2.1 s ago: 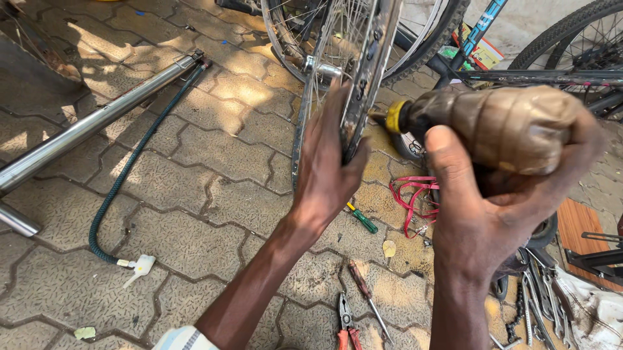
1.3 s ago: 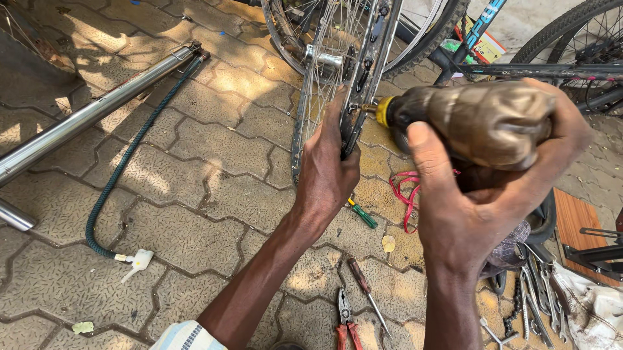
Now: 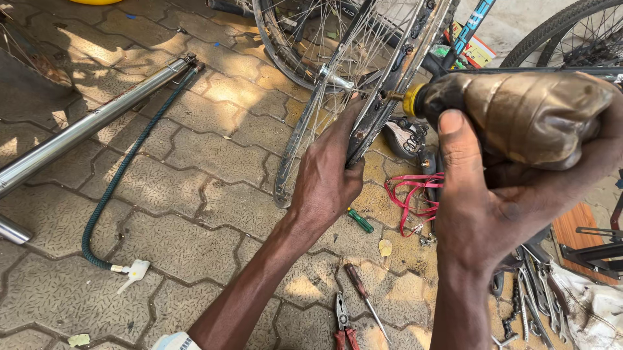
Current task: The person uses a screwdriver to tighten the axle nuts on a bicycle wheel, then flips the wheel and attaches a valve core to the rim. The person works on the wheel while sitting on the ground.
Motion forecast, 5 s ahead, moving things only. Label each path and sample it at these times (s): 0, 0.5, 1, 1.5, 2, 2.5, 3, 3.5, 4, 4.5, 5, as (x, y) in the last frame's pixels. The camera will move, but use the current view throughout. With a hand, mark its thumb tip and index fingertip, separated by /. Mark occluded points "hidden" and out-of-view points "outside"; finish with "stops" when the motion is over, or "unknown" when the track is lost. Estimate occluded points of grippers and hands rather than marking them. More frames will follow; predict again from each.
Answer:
bare spoked bicycle wheel: (346, 84) (348, 81) (342, 80) (340, 76) (336, 78) (336, 81) (333, 88) stops
oil bottle with yellow cap: (511, 112) (547, 66) (539, 55) (471, 116) (476, 118) (505, 129) (509, 104) (508, 93) (479, 129) (492, 141) (503, 113)
left hand: (351, 163)/(354, 101) (348, 160)/(349, 98) (347, 159)/(345, 98) (360, 138)/(353, 89) (364, 136)/(353, 90) (338, 171)/(336, 127) (353, 156)/(344, 107) (355, 152)/(345, 106) (363, 142)/(353, 107) (339, 176)/(320, 133) (339, 162)/(332, 119)
right hand: (459, 139)/(594, 111) (489, 100)/outside (488, 81)/outside (434, 143)/(530, 113) (438, 155)/(540, 119) (467, 141)/(555, 126) (462, 135)/(588, 106) (462, 119)/(587, 87) (443, 153)/(552, 127) (460, 150)/(548, 132) (454, 137)/(561, 107)

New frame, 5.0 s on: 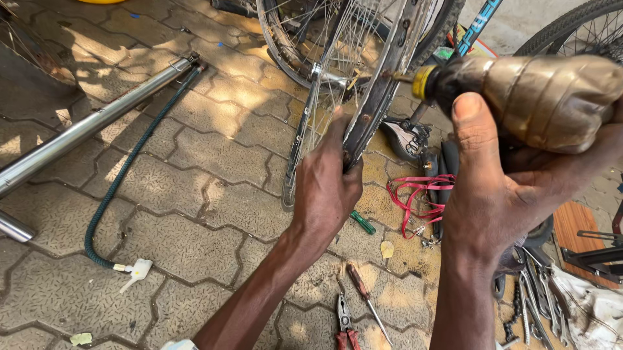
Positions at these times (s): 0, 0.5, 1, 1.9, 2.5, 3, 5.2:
bare spoked bicycle wheel: (341, 82) (341, 78) (339, 77) (338, 76) (343, 84) (341, 87) (362, 65)
oil bottle with yellow cap: (521, 97) (526, 73) (506, 96) (504, 122) (534, 98) (528, 95) hidden
left hand: (347, 155)/(340, 111) (352, 157)/(339, 105) (357, 151)/(343, 105) (335, 155)/(324, 117) (359, 157)/(354, 108) (360, 156)/(351, 111) (340, 103)/(341, 88)
right hand: (470, 123)/(582, 90) (474, 104)/(596, 64) (467, 121)/(586, 84) (473, 140)/(549, 118) (487, 131)/(585, 99) (489, 118)/(567, 89) unknown

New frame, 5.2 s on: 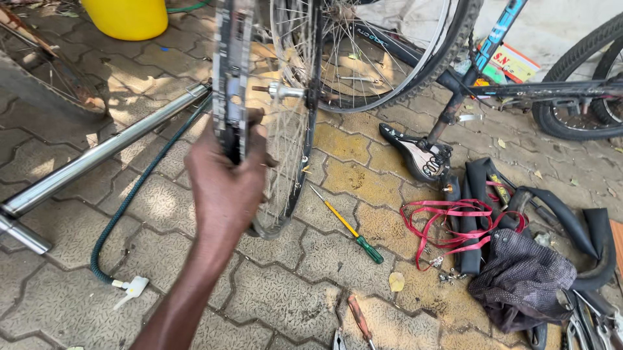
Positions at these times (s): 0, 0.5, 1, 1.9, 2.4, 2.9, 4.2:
bare spoked bicycle wheel: (277, 92) (277, 87) (221, 146) (230, 172) (164, 129) (273, 144) (278, 142)
red-handled pliers: (339, 341) (339, 341) outside outside outside stops
left hand: (255, 133)/(258, 117) (274, 148)/(267, 132) (138, 143)/(131, 135) (164, 214)/(157, 204) (111, 156)/(105, 114) (114, 65)/(170, 73) (258, 123)/(276, 131)

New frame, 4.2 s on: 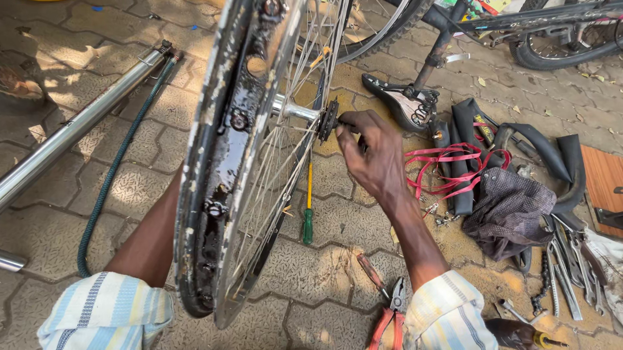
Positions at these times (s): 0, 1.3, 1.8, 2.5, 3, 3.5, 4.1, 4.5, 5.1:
bare spoked bicycle wheel: (287, 115) (283, 125) (291, 94) (317, 117) (316, 116) (315, 111) (314, 108) (251, 80) (188, 66)
left hand: (263, 95)/(280, 101) (264, 111)/(266, 98) (220, 66)/(255, 80) (262, 92)/(269, 115) (264, 83)/(274, 113) (267, 82)/(275, 112) (266, 76)/(275, 109) (87, 20)/outside (139, 12)/(27, 15)
right hand: (342, 130)/(344, 117) (329, 139)/(332, 126) (359, 115)/(376, 92) (342, 124)/(334, 130) (346, 123)/(337, 131) (360, 106)/(340, 107) (351, 114)/(338, 101) (350, 121)/(355, 109) (313, 231)/(319, 229)

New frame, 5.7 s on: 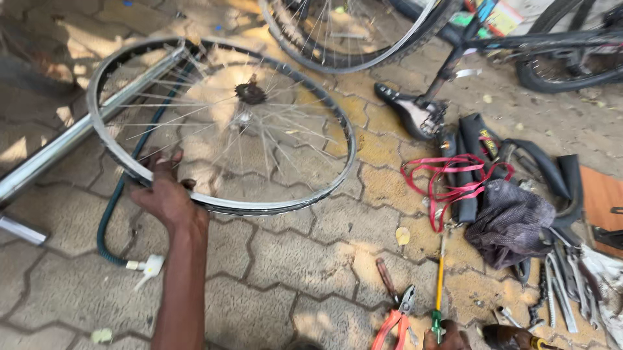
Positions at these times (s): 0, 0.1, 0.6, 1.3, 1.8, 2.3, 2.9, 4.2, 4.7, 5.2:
bare spoked bicycle wheel: (234, 119) (238, 126) (242, 141) (210, 122) (241, 122) (246, 122) (239, 116) stops
round silver spoke wrench: hidden hidden (339, 230) (232, 168) (268, 163) (247, 140) (194, 145) (167, 173) (170, 175) (160, 170)
left hand: (169, 163)/(150, 155) (174, 175)/(150, 175) (176, 213)/(153, 205) (161, 185)/(141, 185) (163, 180)/(155, 183) (174, 200)/(157, 204) (130, 148)/(127, 138) (132, 175)/(150, 175) (128, 175)/(148, 177) (127, 172)/(144, 174)
right hand: (431, 314)/(442, 312) (433, 315)/(442, 314) (333, 247)/(341, 217) (224, 190)/(234, 155) (254, 176)/(267, 154) (240, 155)/(242, 129) (200, 156)/(185, 132) (159, 163)/(173, 170) (156, 168)/(170, 177) (158, 171)/(165, 166)

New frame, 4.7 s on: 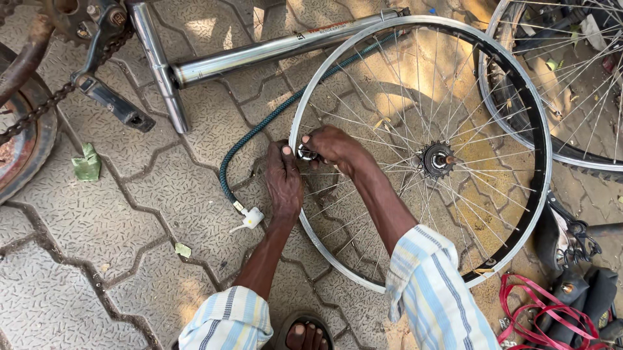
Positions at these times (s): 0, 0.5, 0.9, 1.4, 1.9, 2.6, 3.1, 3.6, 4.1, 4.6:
round silver spoke wrench: (306, 153) (307, 150) (313, 152) (330, 130) (310, 125) stops
left hand: (284, 144)/(292, 149) (286, 140)/(290, 143) (286, 141)/(288, 142) (285, 141)/(292, 135) stops
right hand: (299, 140)/(303, 153) (307, 151)/(313, 149) (317, 151)/(317, 151) (327, 137)/(325, 117) (307, 138)/(312, 117) (307, 108)/(311, 123) (304, 108)/(314, 129) (308, 119)/(314, 119) (307, 120)/(307, 114) (311, 123)/(310, 117)

